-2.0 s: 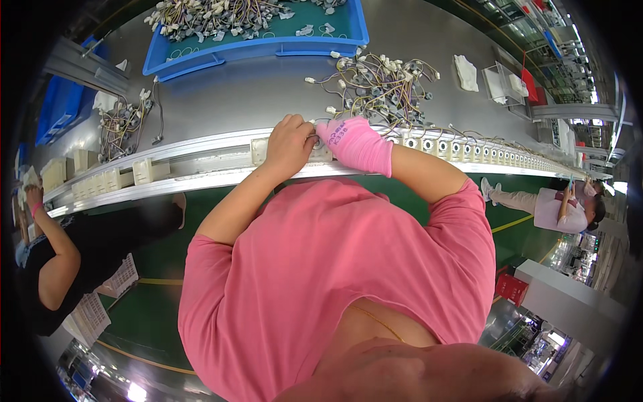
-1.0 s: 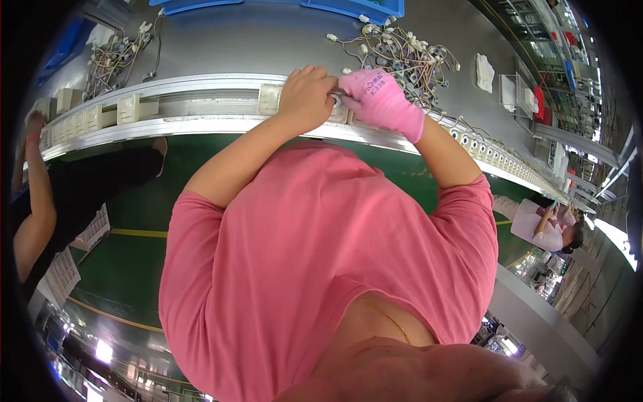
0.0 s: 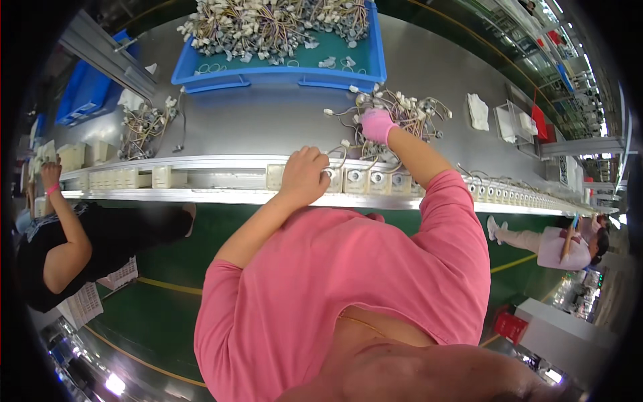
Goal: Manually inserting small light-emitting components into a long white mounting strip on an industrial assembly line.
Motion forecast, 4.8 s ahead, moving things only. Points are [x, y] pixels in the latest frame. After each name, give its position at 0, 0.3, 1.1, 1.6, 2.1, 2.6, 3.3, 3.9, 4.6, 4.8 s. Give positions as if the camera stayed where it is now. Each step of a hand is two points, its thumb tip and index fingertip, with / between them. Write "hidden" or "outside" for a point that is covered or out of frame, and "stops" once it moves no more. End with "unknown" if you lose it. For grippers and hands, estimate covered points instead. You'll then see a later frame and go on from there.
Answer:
small wired light component with white plug: hidden hidden [356, 85] [299, 128] [291, 150] [290, 155] [297, 152] [305, 164] stops
left hand: [323, 173]/[325, 165] [319, 173]/[321, 165] [336, 130]/[332, 115] [305, 114]/[324, 119] [298, 167]/[294, 164] [296, 168]/[298, 159] [299, 170]/[303, 159] [300, 165]/[299, 161] stops
right hand: [365, 127]/[365, 122] [376, 118]/[375, 115] [355, 89]/[341, 88] [302, 144]/[311, 121] [304, 180]/[311, 167] [302, 181]/[304, 168] [308, 179]/[308, 170] [312, 171]/[304, 153] [309, 168]/[314, 159] [313, 166]/[311, 158]

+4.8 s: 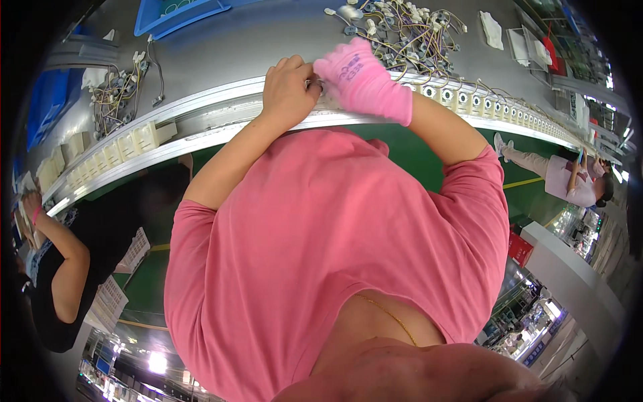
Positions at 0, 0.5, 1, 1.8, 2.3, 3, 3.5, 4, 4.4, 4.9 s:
small wired light component with white plug: [315, 79] [319, 78] [352, 64] [352, 64] [352, 64] [352, 64] [352, 64] [352, 64] hidden hidden
small wired light component with white plug: hidden hidden hidden [333, 5] [283, 45] [274, 66] [275, 71] [281, 67] [291, 80] [289, 84]
left hand: [314, 83]/[315, 77] [316, 83]/[318, 79] [315, 87]/[316, 77] [338, 43]/[340, 37] [287, 31]/[314, 29] [289, 87]/[286, 82] [287, 90]/[289, 80] [285, 90]/[289, 79] [281, 88]/[286, 82] [291, 86]/[289, 82]
right hand: [328, 82]/[325, 74] [331, 86]/[334, 77] [382, 46]/[379, 39] outside [294, 64]/[299, 36] [301, 96]/[299, 81] [297, 99]/[297, 84] [300, 101]/[296, 88] [312, 90]/[299, 69] [319, 93]/[308, 76]

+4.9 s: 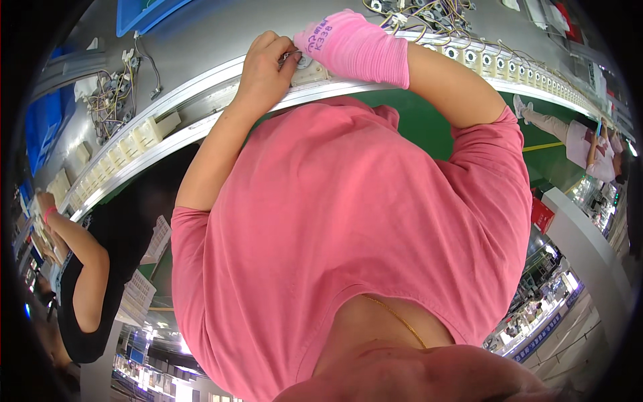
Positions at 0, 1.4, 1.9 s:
small wired light component with white plug: [293, 53] [297, 52] [306, 50]

